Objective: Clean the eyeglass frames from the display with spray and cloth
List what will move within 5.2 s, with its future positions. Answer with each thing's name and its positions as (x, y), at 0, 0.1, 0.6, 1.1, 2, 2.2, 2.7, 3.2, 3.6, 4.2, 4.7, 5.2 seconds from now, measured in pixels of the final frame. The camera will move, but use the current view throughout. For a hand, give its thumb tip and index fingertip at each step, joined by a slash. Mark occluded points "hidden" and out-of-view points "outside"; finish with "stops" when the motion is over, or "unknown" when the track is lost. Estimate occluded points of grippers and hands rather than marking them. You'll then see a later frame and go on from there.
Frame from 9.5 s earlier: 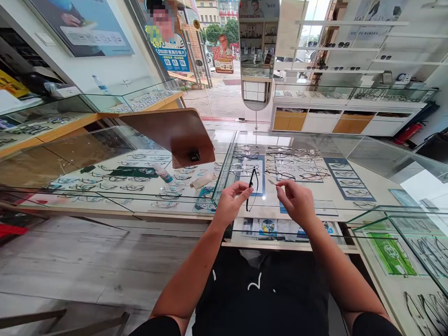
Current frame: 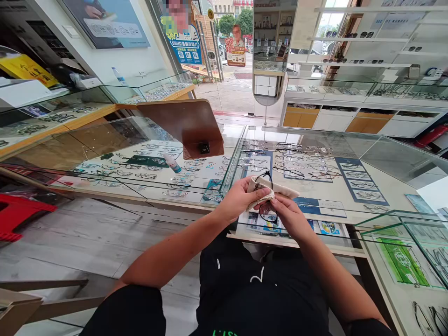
black round-rimmed eyeglasses: (267, 195) (267, 195) (270, 199) (271, 198) (274, 197) (270, 202) (296, 187) (293, 182) (286, 182) (284, 183) (289, 179) (290, 179)
beige cleaning cloth: (272, 191) (272, 191) (276, 189) (277, 189) (280, 187) (280, 193) (272, 193) (281, 205) stops
left hand: (273, 191)/(264, 190) (271, 188)/(264, 194) (271, 182)/(267, 187) (269, 178)/(266, 191) (276, 188)/(272, 186) (271, 178)/(266, 189) (262, 176)/(266, 184) (273, 190)/(272, 205) (278, 187)/(282, 195) (287, 193)/(284, 196) (289, 198)/(287, 196) (289, 199)/(288, 197)
right hand: (270, 198)/(258, 208) (271, 198)/(259, 205) (272, 200)/(260, 209) (272, 200)/(260, 206) (276, 199)/(266, 203) (270, 202)/(261, 204) (299, 189)/(286, 190) (297, 183)/(284, 185) (288, 186)/(274, 186) (285, 187)/(272, 188) (290, 183)/(279, 188) (291, 184)/(279, 181)

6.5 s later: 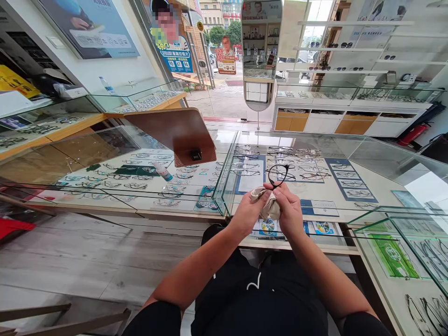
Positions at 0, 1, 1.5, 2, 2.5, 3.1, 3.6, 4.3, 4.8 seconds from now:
black round-rimmed eyeglasses: (275, 184) (275, 184) (276, 183) (275, 184) (275, 183) (291, 182) (285, 185) (277, 206) (269, 113)
beige cleaning cloth: (268, 204) (270, 205) (264, 201) (263, 201) (264, 202) (214, 178) (207, 185) (195, 181) (195, 181)
left hand: (273, 190)/(275, 193) (276, 197)/(276, 193) (268, 187)/(271, 190) (270, 187)/(270, 191) (268, 185)/(271, 191) (211, 166)/(212, 167) (215, 181)/(206, 174) (267, 210)/(263, 191) (259, 123)/(248, 107)
right hand: (274, 191)/(265, 188) (276, 187)/(267, 183) (272, 192)/(262, 192) (271, 191)/(263, 188) (271, 191)/(262, 188) (295, 182)/(285, 183) (292, 183)/(281, 188) (276, 198)/(273, 214) (290, 135)/(293, 111)

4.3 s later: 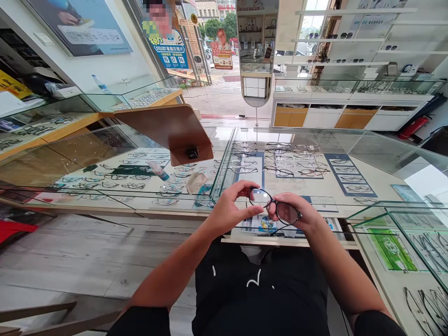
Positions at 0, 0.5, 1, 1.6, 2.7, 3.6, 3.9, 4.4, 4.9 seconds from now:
black round-rimmed eyeglasses: (274, 204) (263, 107) (269, 59) (268, 71) (269, 73) (271, 74) (271, 73) (272, 70) (272, 70)
left hand: (263, 209)/(260, 189) (252, 118)/(241, 102) (264, 73)/(247, 52) (261, 83)/(246, 59) (263, 85)/(247, 57) (261, 88)/(250, 69) (263, 86)/(249, 60) (263, 85)/(248, 59) (263, 83)/(250, 65)
right hand: (273, 196)/(270, 212) (286, 130)/(289, 104) (285, 73)/(296, 52) (281, 87)/(292, 63) (281, 90)/(291, 65) (283, 86)/(294, 59) (283, 89)/(292, 63) (285, 85)/(296, 53) (286, 83)/(296, 55)

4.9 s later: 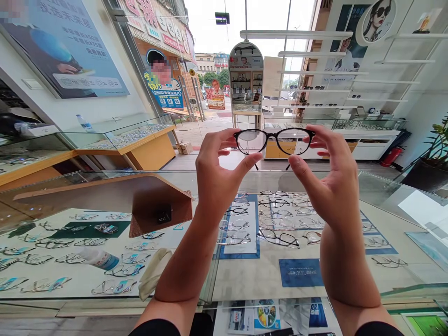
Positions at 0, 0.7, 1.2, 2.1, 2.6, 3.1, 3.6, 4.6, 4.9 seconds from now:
black round-rimmed eyeglasses: (272, 141) (272, 141) (273, 140) (276, 144) (278, 146) (279, 169) (270, 167) (263, 151) (250, 171)
left hand: (261, 154)/(242, 133) (263, 154)/(241, 132) (266, 155)/(241, 129) (263, 158)/(243, 125) (265, 160)/(249, 130) (270, 177)/(267, 145) (264, 172)/(259, 141) (263, 154)/(259, 155) (244, 172)/(244, 173)
right hand: (293, 159)/(303, 126) (293, 159)/(303, 126) (292, 160)/(306, 122) (317, 141)/(302, 134) (316, 144)/(306, 131) (282, 169)/(280, 173) (272, 164)/(271, 170) (271, 157)/(266, 162) (292, 145)/(286, 163)

